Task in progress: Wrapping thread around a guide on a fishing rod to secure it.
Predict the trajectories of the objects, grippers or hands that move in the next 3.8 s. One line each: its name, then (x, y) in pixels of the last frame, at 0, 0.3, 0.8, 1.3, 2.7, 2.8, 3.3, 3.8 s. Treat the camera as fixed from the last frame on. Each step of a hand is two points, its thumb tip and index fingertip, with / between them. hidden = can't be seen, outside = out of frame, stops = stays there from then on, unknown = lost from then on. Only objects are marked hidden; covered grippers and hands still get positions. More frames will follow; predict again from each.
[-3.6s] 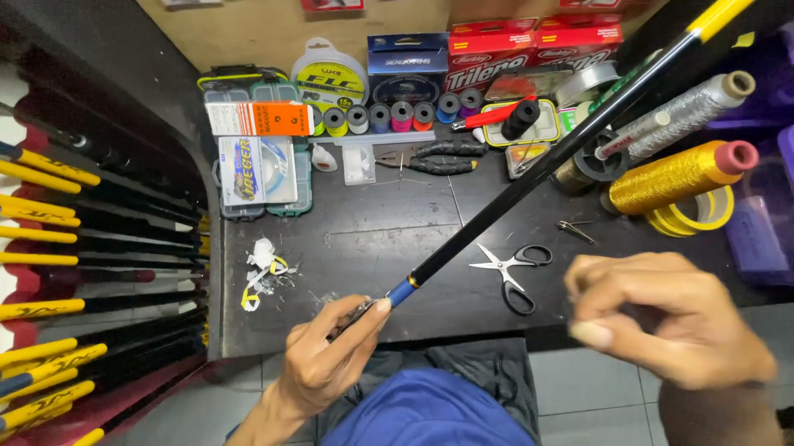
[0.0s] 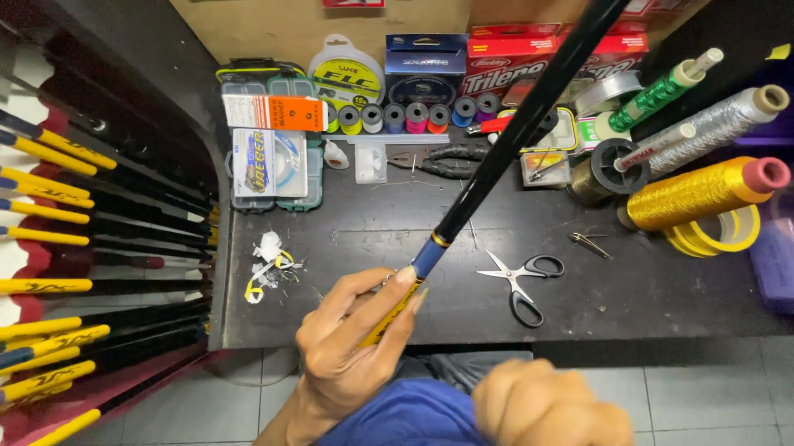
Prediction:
black, blue and yellow fishing rod: (486, 180) (501, 180) (484, 168) (485, 174) (484, 184) (485, 185) (494, 186) (503, 194)
thin gold wrapping thread: hidden hidden (454, 280) (459, 290) (502, 288) stops
left hand: (415, 293)/(406, 274) (425, 289)/(421, 269) (411, 277)/(406, 260) (415, 279)/(408, 259) (416, 306)/(408, 261) (416, 308)/(408, 262) (446, 322)/(417, 283) (428, 321)/(445, 293)
right hand: outside (482, 349)/(443, 212) (498, 308)/(489, 301) (504, 313)/(496, 307) (552, 301)/(547, 298) (550, 303)/(545, 300) (543, 304)/(544, 296) (538, 302)/(537, 300)

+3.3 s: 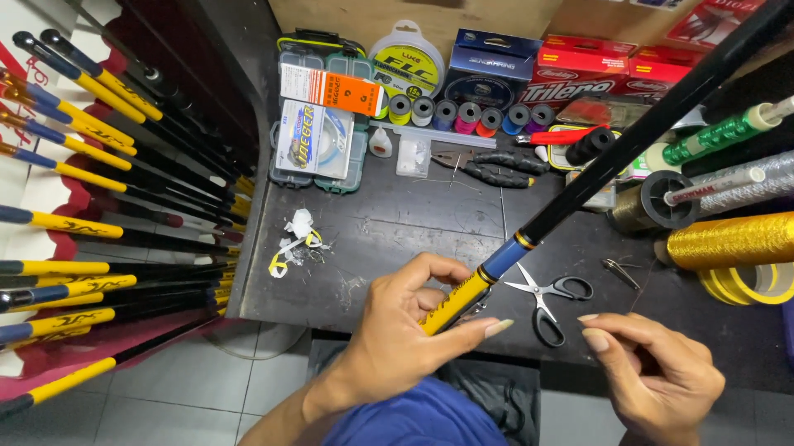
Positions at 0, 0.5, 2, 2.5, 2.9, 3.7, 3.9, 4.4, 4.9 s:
black, blue and yellow fishing rod: (572, 199) (582, 209) (580, 206) (586, 213) (589, 213) (585, 210) (595, 218) (602, 222) (609, 226)
left hand: (498, 329)/(471, 285) (484, 325)/(498, 300) (492, 312)/(464, 282) (485, 313)/(500, 289) (503, 328)/(495, 306) (505, 328)/(475, 302) (507, 337)/(493, 312) (512, 331)/(491, 295) (522, 337)/(513, 295)

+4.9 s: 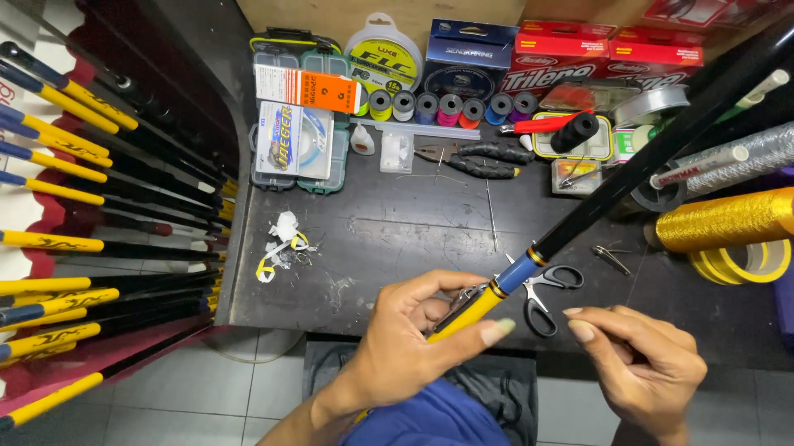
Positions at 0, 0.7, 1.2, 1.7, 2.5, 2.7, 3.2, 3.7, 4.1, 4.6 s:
black, blue and yellow fishing rod: (583, 214) (569, 203) (567, 203) (573, 204) (590, 223) (595, 220) (596, 216) (598, 214) (584, 225) (534, 208)
thin gold wrapping thread: (540, 305) (540, 300) (541, 299) (540, 300) (542, 304) (543, 303) (545, 303) (547, 303) (526, 297) (493, 288)
left hand: (501, 332)/(492, 289) (480, 306)/(499, 288) (488, 311)/(480, 281) (505, 335)/(481, 299) (508, 329)/(488, 313) (511, 328)/(505, 311) (507, 314)/(496, 274) (506, 311)/(515, 283) (498, 311)/(505, 292) (463, 302)/(466, 283)
right hand: (574, 319)/(572, 315) (583, 315)/(582, 312) (588, 316)/(586, 311) (584, 318)/(581, 313) (577, 317)/(577, 310) (577, 317)/(573, 310) (579, 317)/(576, 310) (577, 315)/(574, 311) (562, 308)/(586, 260) (589, 305)/(579, 315)

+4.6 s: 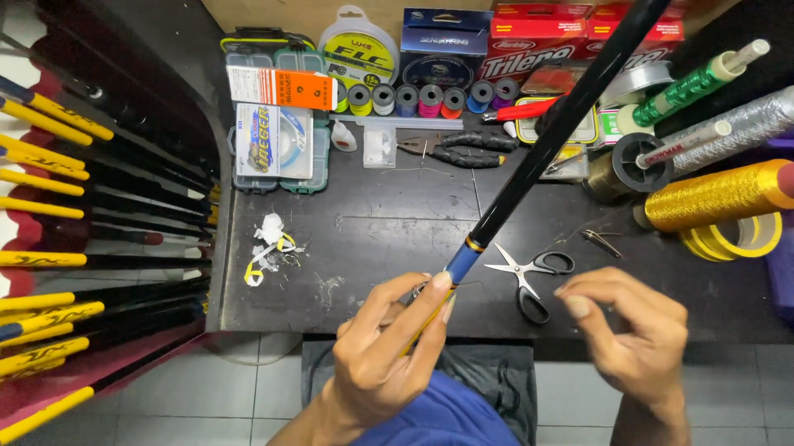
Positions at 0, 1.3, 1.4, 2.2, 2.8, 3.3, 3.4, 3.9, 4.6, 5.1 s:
black, blue and yellow fishing rod: (509, 199) (519, 192) (521, 192) (547, 203) (562, 203) (564, 204) (570, 206) (568, 200) (579, 212) (585, 216)
thin gold wrapping thread: (471, 284) (490, 272) (490, 272) (533, 257) (543, 238) (544, 239) (547, 241) (546, 238) (555, 247) (561, 254)
left hand: (442, 299)/(443, 280) (450, 284)/(456, 272) (449, 283)/(458, 273) (466, 314)/(466, 278) (494, 314)/(471, 282) (498, 323)/(475, 285) (496, 326)/(473, 295) (492, 310)/(484, 281) (486, 314)/(495, 284) (498, 320)/(496, 287)
right hand: (572, 294)/(564, 304) (532, 270)/(514, 273) (535, 270)/(517, 273) (559, 302)/(565, 234) (563, 299)/(570, 213) (562, 299)/(568, 214) (562, 296)/(568, 215) (561, 300)/(568, 217) (560, 299)/(569, 219) (562, 297)/(574, 223)

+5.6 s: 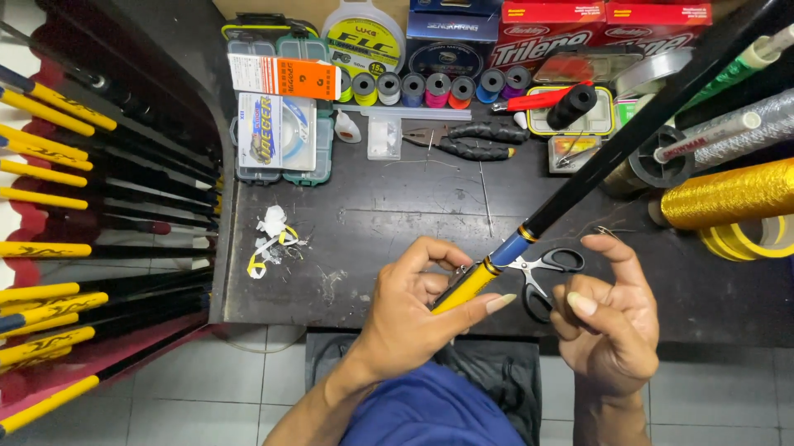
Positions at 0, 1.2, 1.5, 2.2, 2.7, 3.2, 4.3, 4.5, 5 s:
black, blue and yellow fishing rod: (573, 193) (584, 198) (587, 204) (595, 207) (596, 213) (592, 213) (581, 218) (597, 227) (635, 252)
metal nail clipper: (604, 230) (604, 230) (604, 230) (604, 230) (604, 230) (604, 230) (612, 233) (600, 260) (620, 248)
thin gold wrapping thread: (564, 237) (582, 225) (586, 226) (589, 230) (590, 233) (588, 232) (588, 233) (575, 252) (608, 269)
left hand: (498, 303)/(466, 272) (509, 311)/(512, 287) (512, 311)/(505, 284) (524, 313)/(510, 275) (524, 312)/(520, 284) (535, 289)/(514, 307) (511, 299)/(504, 289) (523, 305)/(516, 300) (551, 325)/(545, 322)
right hand: (583, 300)/(588, 242) (583, 302)/(595, 269) (582, 302)/(594, 269) (584, 305)/(598, 273) (580, 302)/(594, 275) (570, 299)/(588, 274) (605, 242)/(608, 247) (594, 279)/(604, 275) (574, 309)/(625, 258)

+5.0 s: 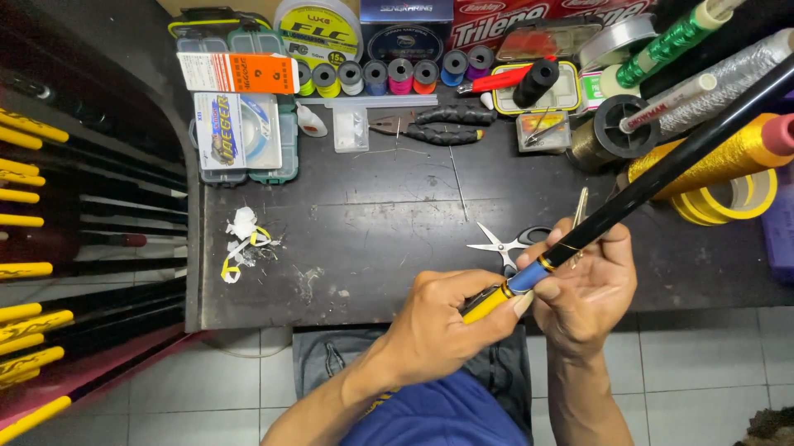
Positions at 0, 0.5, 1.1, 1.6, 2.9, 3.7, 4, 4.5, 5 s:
black, blue and yellow fishing rod: (597, 225) (600, 224) (585, 210) (589, 207) (582, 199) (578, 197) (577, 197) (484, 198) (349, 206)
metal nail clipper: (579, 223) (610, 258) (555, 314) (536, 312) (545, 302) (538, 299) (534, 298) (591, 256) (533, 202)
thin gold wrapping thread: (571, 245) (576, 242) (562, 226) (566, 225) (558, 219) (556, 216) (554, 215) hidden hidden
left hand: (518, 306)/(514, 303) (518, 301)/(513, 287) (513, 282)/(492, 266) (514, 285)/(495, 263) (506, 276)/(486, 256) (500, 272)/(483, 251) (497, 270)/(481, 252) (432, 278)/(421, 268) (331, 314)/(324, 298)
right hand: (543, 288)/(591, 233) (619, 276)/(610, 260) (545, 349)/(616, 345) (514, 331)/(582, 345) (522, 324)/(592, 321) (514, 327)/(579, 315) (519, 321)/(576, 311) (601, 258)/(653, 229) (530, 203)/(540, 210)

